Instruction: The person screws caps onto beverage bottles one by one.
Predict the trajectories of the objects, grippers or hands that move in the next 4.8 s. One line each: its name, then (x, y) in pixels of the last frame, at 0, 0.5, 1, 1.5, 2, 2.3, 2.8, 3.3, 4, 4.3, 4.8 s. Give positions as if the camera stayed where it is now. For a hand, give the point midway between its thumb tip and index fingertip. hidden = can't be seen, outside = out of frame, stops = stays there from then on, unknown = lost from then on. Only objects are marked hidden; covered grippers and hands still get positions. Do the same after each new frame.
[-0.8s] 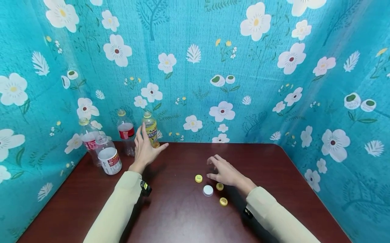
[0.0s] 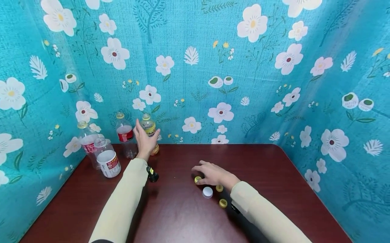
yellow-label iced tea bottle: (150, 134) (151, 136) (155, 139) (160, 143) (164, 148) (166, 151) (167, 155) (166, 157) (169, 162) (170, 162) (175, 166)
bright yellow bottle cap: (198, 180) (200, 180) (202, 177) (209, 168) (220, 159) (222, 156) (221, 157) (220, 157) (216, 153) stops
left hand: (151, 124) (152, 126) (157, 128) (163, 133) (168, 137) (171, 139) (171, 142) (171, 140) (179, 146) (181, 148) (187, 152)
right hand: (197, 178) (199, 182) (201, 179) (209, 171) (222, 160) (224, 158) (222, 159) (221, 159) (217, 155) stops

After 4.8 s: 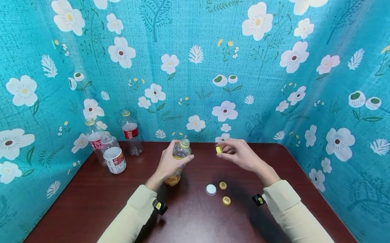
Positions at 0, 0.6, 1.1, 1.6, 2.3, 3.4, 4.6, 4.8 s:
yellow-label iced tea bottle: (179, 163) (185, 167) (190, 168) stops
bright yellow bottle cap: (219, 150) (213, 147) (208, 145) (200, 147) stops
left hand: (191, 149) (199, 154) (204, 157) stops
right hand: (220, 152) (215, 150) (209, 147) (202, 149) (202, 151) stops

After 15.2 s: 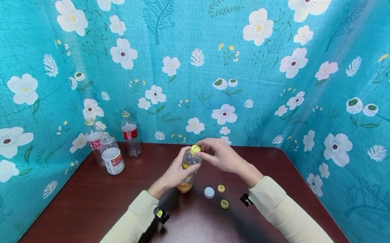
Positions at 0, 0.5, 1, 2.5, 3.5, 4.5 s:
yellow-label iced tea bottle: (190, 169) (185, 163) (182, 149) (176, 135) stops
bright yellow bottle cap: (196, 149) (188, 140) (183, 128) (175, 117) stops
left hand: (200, 157) (191, 146) (187, 135) (178, 123) (160, 128) (133, 123)
right hand: (198, 152) (212, 157) (221, 176) (220, 191) (223, 191) (223, 191)

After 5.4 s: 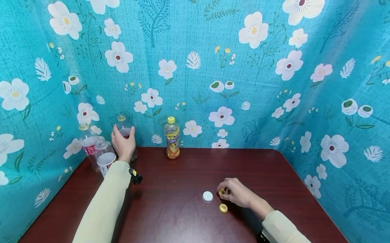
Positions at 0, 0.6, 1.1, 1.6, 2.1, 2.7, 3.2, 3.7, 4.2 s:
gold bottle cap: (222, 193) (221, 190) (219, 185) (219, 178) (219, 175) (219, 175) (219, 175) (218, 172) (213, 162)
clear cola bottle with red label: (127, 138) (130, 139) (138, 145) (139, 147) (147, 148) (156, 152) (158, 154) (162, 156) (169, 160)
left hand: (126, 125) (132, 125) (140, 132) (142, 134) (151, 136) (158, 139) (163, 141) (168, 143) (175, 145)
right hand: (222, 195) (221, 193) (220, 186) (219, 181) (220, 178) (219, 177) (220, 177) (219, 174) (214, 164)

